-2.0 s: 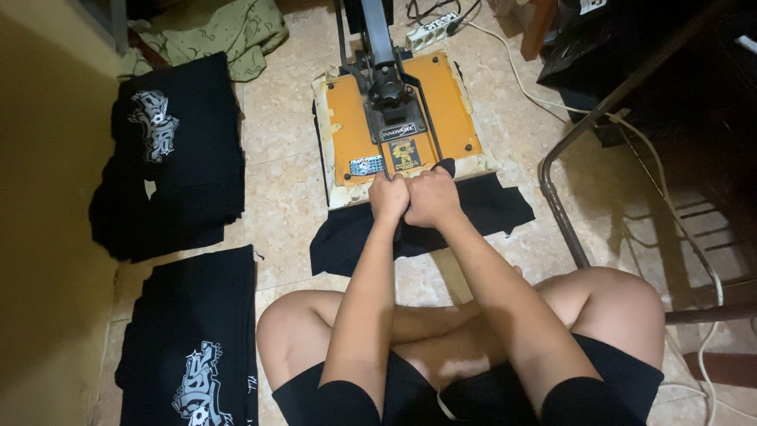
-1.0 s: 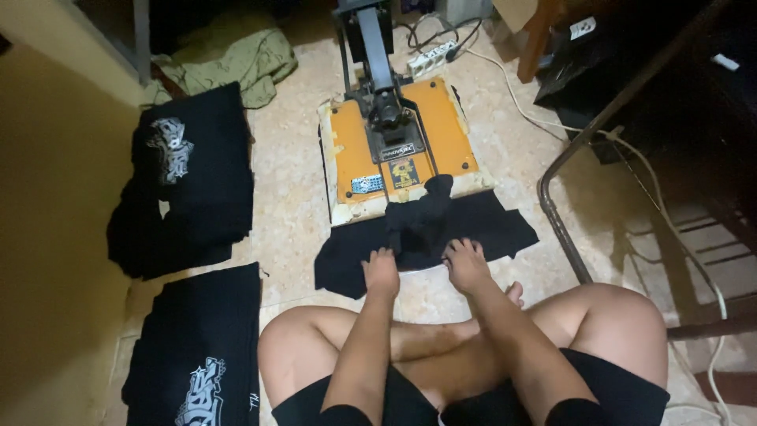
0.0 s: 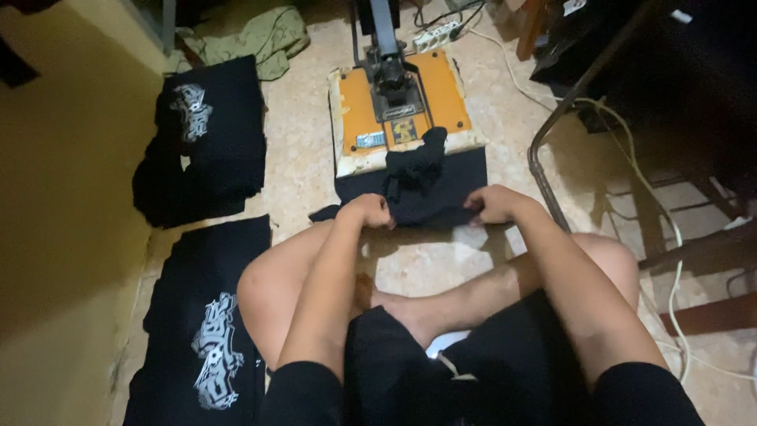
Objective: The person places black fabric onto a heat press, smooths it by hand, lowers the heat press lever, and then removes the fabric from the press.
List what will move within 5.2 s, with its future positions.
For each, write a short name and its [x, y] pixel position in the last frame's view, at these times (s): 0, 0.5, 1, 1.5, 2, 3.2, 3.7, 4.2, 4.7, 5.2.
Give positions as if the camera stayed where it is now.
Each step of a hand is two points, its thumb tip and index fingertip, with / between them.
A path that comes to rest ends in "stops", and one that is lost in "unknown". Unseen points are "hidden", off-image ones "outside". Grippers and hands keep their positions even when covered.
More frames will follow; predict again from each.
plain black fabric panel: [423, 199] [428, 188] [428, 188] [428, 188] [428, 188] [428, 188] [428, 188] [396, 138] [408, 145] [404, 140]
orange heat press lid with lever: [400, 109] [400, 111] [399, 101] [400, 107] [401, 93] [387, 22] [379, 22] [391, 31] stops
left hand: [394, 229]/[384, 215] [393, 134]/[392, 152] [387, 117]/[393, 148] [396, 150]/[385, 149] [396, 96]/[384, 94] outside outside [342, 172]/[327, 168] [346, 169]/[335, 190] [345, 175]/[333, 185]
right hand: [472, 225]/[468, 209] [408, 185]/[410, 171] [402, 170]/[409, 165] [399, 171]/[411, 168] [398, 130]/[409, 114] outside outside [456, 156]/[472, 138] [480, 156]/[487, 166] [462, 152]/[474, 149]

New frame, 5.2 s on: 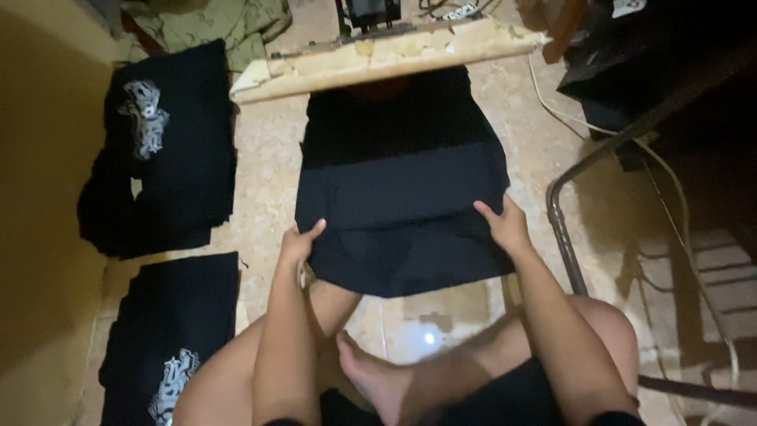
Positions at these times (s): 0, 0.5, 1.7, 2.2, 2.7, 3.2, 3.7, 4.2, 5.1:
plain black fabric panel: [402, 183] [405, 183] [396, 231] [400, 296] [384, 253] [416, 251] [413, 271] [410, 284] [414, 295]
left hand: [328, 220]/[315, 225] [328, 209]/[315, 212] [255, 235]/[226, 219] [213, 253]/[195, 206] [136, 304]/[97, 236] [302, 321]/[306, 294] [373, 377]/[370, 309] [372, 382]/[351, 349] [386, 301]/[374, 283]
right hand: [474, 200]/[489, 192] [477, 182]/[495, 180] [552, 200]/[578, 179] [583, 211]/[584, 174] unknown

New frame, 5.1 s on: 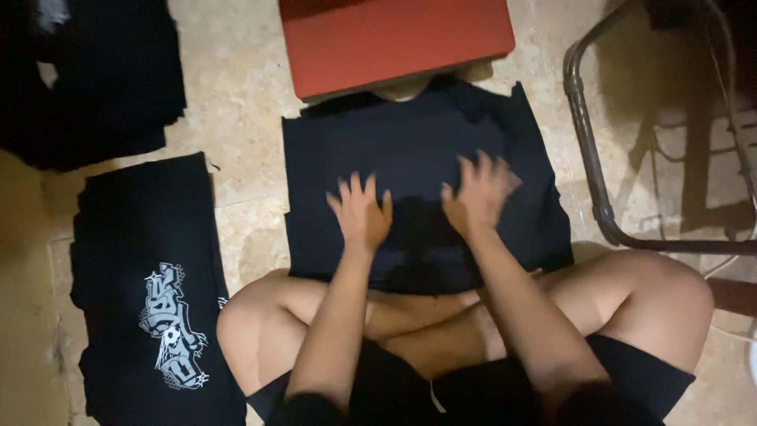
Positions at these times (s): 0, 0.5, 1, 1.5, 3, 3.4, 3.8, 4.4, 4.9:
left hand: [389, 197]/[374, 179] [382, 181]/[352, 152] [385, 186]/[356, 156] [384, 154]/[374, 135] [392, 203]/[378, 176] stops
right hand: [446, 188]/[464, 161] [491, 124]/[522, 107] [456, 119]/[464, 99] [430, 139]/[442, 112] [419, 188]/[434, 159] [411, 189]/[425, 159] [417, 186]/[431, 157] [475, 164]/[497, 145] [434, 167]/[413, 174]

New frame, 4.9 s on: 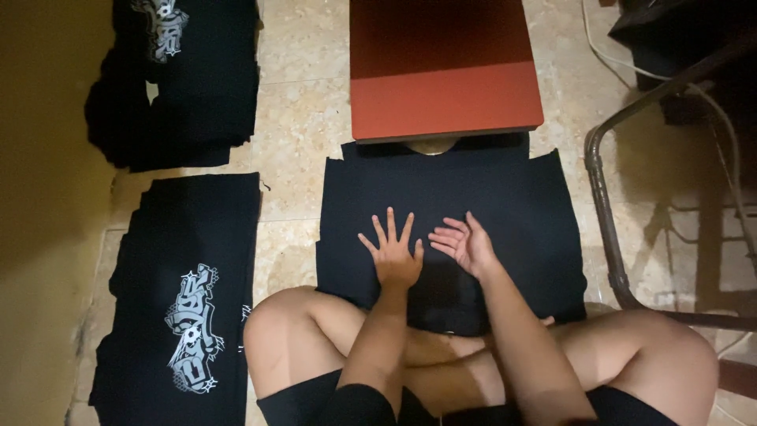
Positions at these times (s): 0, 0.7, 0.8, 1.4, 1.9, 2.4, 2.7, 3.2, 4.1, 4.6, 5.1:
right hand: [465, 216]/[444, 220] [449, 231]/[437, 238] [447, 231]/[437, 238] [439, 234]/[433, 244] [433, 231]/[427, 239] [429, 243]/[423, 250] [433, 247]/[427, 254] [430, 254]/[425, 262] [439, 244]/[435, 253] [482, 220]/[489, 201] [484, 214]/[508, 199]

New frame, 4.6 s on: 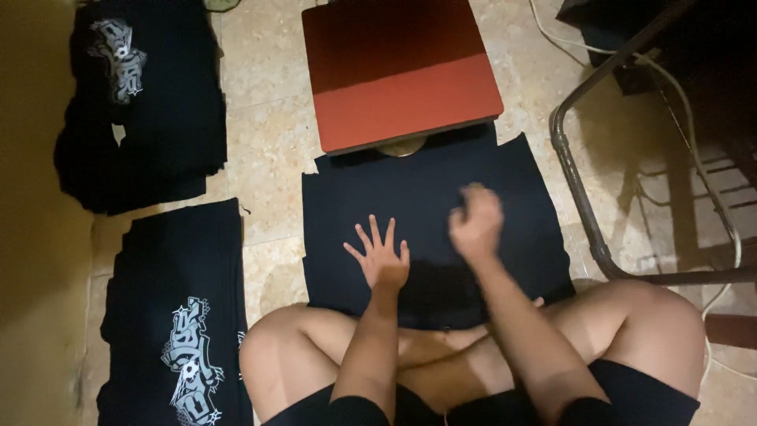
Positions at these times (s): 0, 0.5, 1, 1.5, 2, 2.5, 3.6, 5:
left hand: [404, 243]/[392, 219] [406, 240]/[389, 215] [409, 241]/[389, 216] [409, 240]/[389, 216] [411, 243]/[390, 217] [413, 240]/[391, 217] [411, 241]/[393, 218] [374, 219]/[350, 205]
right hand: [460, 211]/[464, 191] [462, 204]/[483, 186] [425, 215]/[455, 186] [449, 206]/[477, 183] [410, 208]/[423, 183] [429, 199]/[440, 176] [417, 223]/[421, 200] [438, 230]/[451, 209]

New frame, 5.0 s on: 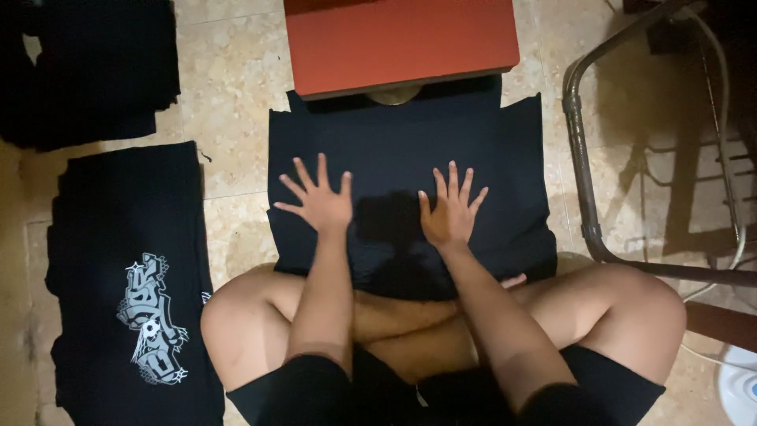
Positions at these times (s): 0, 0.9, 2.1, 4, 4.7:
left hand: [350, 176]/[324, 157] [300, 167]/[280, 149] [383, 183]/[374, 150] [409, 184]/[392, 166] [403, 206]/[382, 175]
right hand: [421, 193]/[437, 171] [430, 191]/[451, 171] [399, 148]/[411, 121] [405, 196]/[414, 176] [435, 156]/[457, 133]

